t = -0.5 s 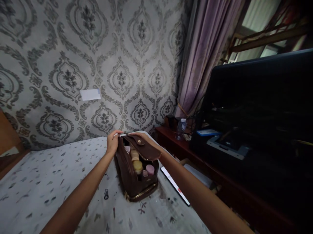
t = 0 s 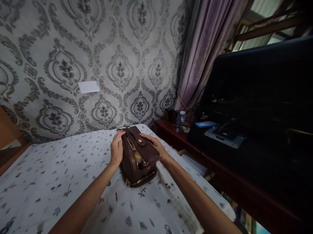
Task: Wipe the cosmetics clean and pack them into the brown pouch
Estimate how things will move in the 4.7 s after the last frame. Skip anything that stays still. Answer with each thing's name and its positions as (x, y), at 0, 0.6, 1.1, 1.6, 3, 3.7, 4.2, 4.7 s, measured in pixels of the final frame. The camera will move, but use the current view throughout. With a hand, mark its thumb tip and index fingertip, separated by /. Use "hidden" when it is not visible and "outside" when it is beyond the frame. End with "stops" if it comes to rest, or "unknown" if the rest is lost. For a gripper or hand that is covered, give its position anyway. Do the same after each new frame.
brown leather pouch: (138, 158) (139, 157) (134, 155) (132, 155) (135, 155) stops
white wipe: hidden hidden (118, 137) (96, 152) hidden hidden hidden hidden
left hand: (121, 139)/(126, 133) (124, 145)/(130, 137) (125, 146)/(131, 137) (91, 147)/(97, 145) (124, 127)/(122, 127) (127, 123)/(125, 122) (135, 123)/(133, 121) (133, 119)/(131, 118)
right hand: (143, 142)/(138, 134) (154, 147)/(147, 144) (137, 159)/(141, 144) (133, 161)/(137, 149) (134, 161)/(138, 149) stops

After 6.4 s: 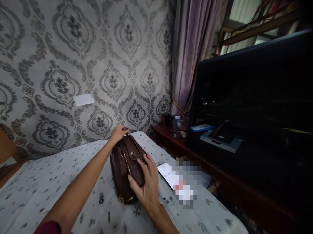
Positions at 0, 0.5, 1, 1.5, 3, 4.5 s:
left hand: (128, 131)/(126, 134) (129, 132)/(127, 136) (117, 135)/(115, 138) (123, 140)/(121, 143) (126, 138)/(125, 139) (136, 145)/(135, 142)
right hand: (133, 174)/(137, 160) (132, 173)/(137, 159) (131, 174)/(138, 159) (132, 173)/(144, 155) (132, 175)/(144, 156) (134, 175)/(140, 163)

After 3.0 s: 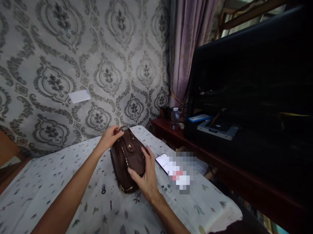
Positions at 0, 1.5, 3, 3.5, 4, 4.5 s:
left hand: (124, 132)/(122, 133) (134, 139)/(133, 136) (124, 145)/(120, 150) (136, 146)/(134, 150) (142, 160)/(141, 167) (137, 169)/(142, 153)
right hand: (131, 167)/(141, 148) (132, 166)/(137, 155) (134, 166)/(137, 152) (142, 161)/(148, 150) (139, 162)/(148, 149) (149, 157)/(147, 148)

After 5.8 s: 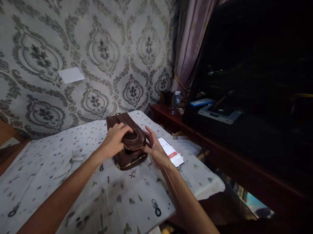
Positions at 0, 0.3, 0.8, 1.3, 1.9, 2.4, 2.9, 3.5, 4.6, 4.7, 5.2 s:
left hand: (119, 143)/(131, 135) (118, 143)/(131, 135) (124, 142)/(132, 135) (121, 140)/(131, 135) (122, 140)/(131, 135) (123, 144)/(129, 143) (115, 136)/(117, 135) (122, 147)/(126, 145) (134, 147)/(136, 135) (135, 153)/(137, 136) (132, 140)/(125, 144)
right hand: (140, 146)/(145, 126) (139, 145)/(143, 125) (134, 140)/(140, 125) (136, 142)/(139, 127) (129, 147)/(143, 127) (129, 147)/(143, 128) (129, 147)/(142, 129) (129, 147)/(143, 128) (132, 144)/(141, 129) stops

